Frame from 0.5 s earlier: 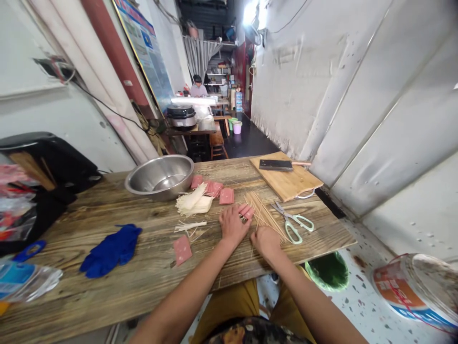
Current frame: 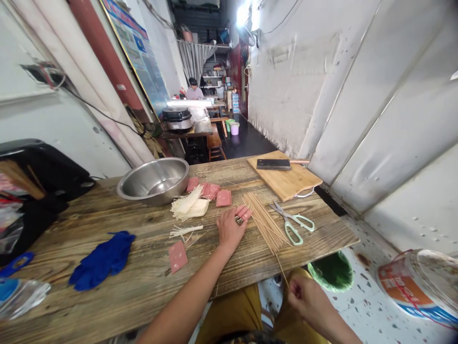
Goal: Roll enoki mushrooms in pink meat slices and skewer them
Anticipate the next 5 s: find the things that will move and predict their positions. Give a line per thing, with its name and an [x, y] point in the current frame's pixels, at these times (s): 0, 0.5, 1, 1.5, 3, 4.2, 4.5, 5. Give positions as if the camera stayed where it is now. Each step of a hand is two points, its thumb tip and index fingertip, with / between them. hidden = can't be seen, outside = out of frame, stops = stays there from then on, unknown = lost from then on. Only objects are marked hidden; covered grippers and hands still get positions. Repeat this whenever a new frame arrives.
single bamboo skewer: [282, 270] [279, 253] [277, 238] [276, 237] [273, 234] [268, 231] [267, 230] [266, 227]
right hand: [294, 292]/[292, 298] [333, 292]/[322, 281] [293, 260]/[280, 247] [293, 261]/[280, 248] [292, 256]/[279, 244] [281, 247]/[275, 246] [280, 247]/[273, 247] [277, 240]/[273, 246]

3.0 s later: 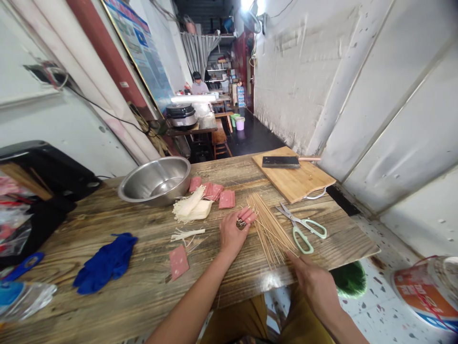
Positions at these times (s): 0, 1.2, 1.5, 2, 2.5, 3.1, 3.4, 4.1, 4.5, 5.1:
skewer of meat and enoki rolls: [247, 216] [248, 215] [247, 215] [248, 214] [247, 214] [247, 213] [246, 213] [246, 212] [247, 202] [229, 231]
single bamboo skewer: [279, 240] [274, 236] [273, 235] [272, 232] [269, 228] [267, 224] [266, 223] [265, 218] [259, 228] [248, 248]
left hand: [246, 224]/[243, 213] [246, 223]/[243, 215] [246, 223]/[243, 215] [247, 223]/[243, 214] [247, 222]/[243, 214] [247, 221]/[244, 215] [247, 221]/[243, 213] [247, 222]/[243, 212] [232, 212]/[233, 207] [228, 214]/[234, 214]
right hand: [301, 266]/[286, 251] [288, 256]/[281, 254] [287, 255]/[279, 255] [284, 247]/[280, 254] [284, 245]/[277, 247] [279, 238]/[275, 246] [278, 236]/[273, 243] [274, 227]/[270, 234] [277, 224]/[274, 229] [255, 255]/[258, 253]

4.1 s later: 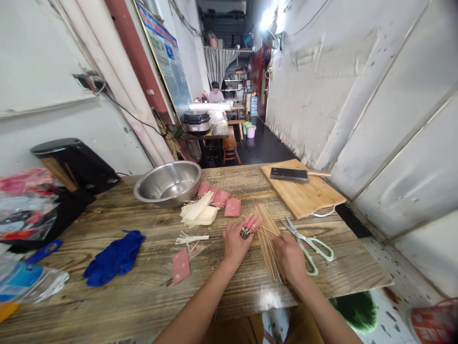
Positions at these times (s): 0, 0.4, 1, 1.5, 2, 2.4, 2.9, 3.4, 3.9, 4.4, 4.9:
skewer of meat and enoki rolls: [251, 224] [254, 214] [234, 241] [231, 237] [258, 187] [248, 182] stops
single bamboo skewer: [269, 231] [263, 241] [251, 262] [249, 262] [274, 201] [263, 192] hidden hidden hidden hidden hidden
small bunch of enoki mushrooms: [192, 239] [192, 239] [192, 239] [192, 239] [192, 239] [192, 239] [192, 239] [189, 238] [200, 232] [207, 250] [209, 252]
pink meat slice: [181, 266] [181, 266] [181, 266] [181, 266] [178, 266] [176, 266] [166, 269] [153, 271] [85, 302] stops
left hand: [251, 233]/[248, 223] [237, 222]/[238, 217] [233, 225]/[240, 225] [232, 223]/[237, 223] [187, 258]/[187, 247] [175, 266]/[178, 254] [171, 271]/[176, 263] [174, 265]/[183, 255] [199, 237]/[206, 238] [207, 242]/[210, 236] [208, 243]/[212, 241]
right hand: [278, 242]/[274, 248] [281, 240]/[278, 244] [257, 270]/[260, 268] [260, 276]/[256, 284] [281, 209]/[279, 212] [269, 198]/[271, 202] [237, 253]/[237, 251] [202, 236]/[204, 239] [205, 235]/[204, 227] [209, 242]/[209, 244] [211, 243]/[209, 242]

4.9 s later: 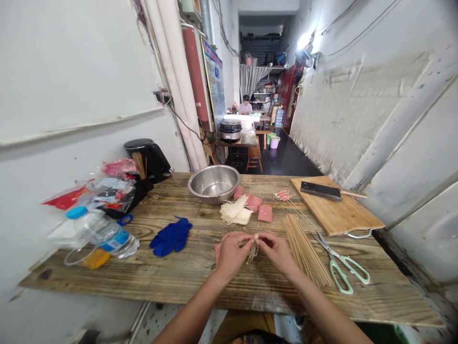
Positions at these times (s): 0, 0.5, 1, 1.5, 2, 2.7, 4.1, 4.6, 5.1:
small bunch of enoki mushrooms: [253, 247] [259, 248] [262, 242] [257, 246] [248, 245] [228, 254] [220, 258] [216, 255] [218, 261]
left hand: [252, 240]/[255, 239] [242, 229]/[244, 230] [234, 224]/[241, 223] [260, 241]/[261, 255] [252, 245]/[249, 257] [227, 249]/[232, 245] [224, 257]/[226, 259] [220, 254]/[218, 254] [217, 258]/[226, 255]
right hand: [257, 240]/[253, 238] [261, 235]/[263, 237] [270, 227]/[271, 233] [267, 232]/[266, 235] [255, 245]/[250, 240] [228, 250]/[229, 257] [220, 261]/[216, 251] [218, 256]/[214, 260] [223, 257]/[217, 259]

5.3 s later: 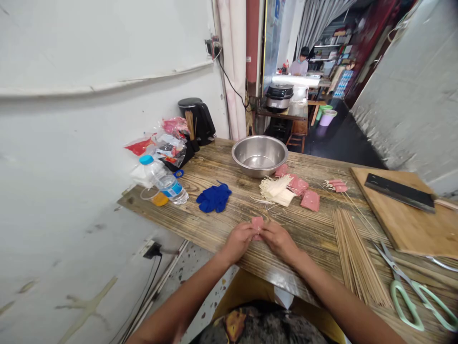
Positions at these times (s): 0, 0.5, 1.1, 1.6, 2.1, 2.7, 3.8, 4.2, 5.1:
left hand: [256, 233]/[262, 233] [258, 242]/[261, 237] [258, 232]/[260, 235] [259, 234]/[261, 232] [260, 234]/[262, 235] [262, 231]/[263, 233] [257, 232]/[262, 232] [260, 234]/[262, 234] [258, 231]/[258, 230]
right hand: [260, 236]/[255, 234] [261, 241]/[260, 241] [259, 232]/[258, 234] [261, 230]/[259, 232] [261, 230]/[260, 232] [262, 238]/[259, 228] [260, 228]/[260, 231] [262, 227]/[261, 231] [256, 230]/[262, 235]

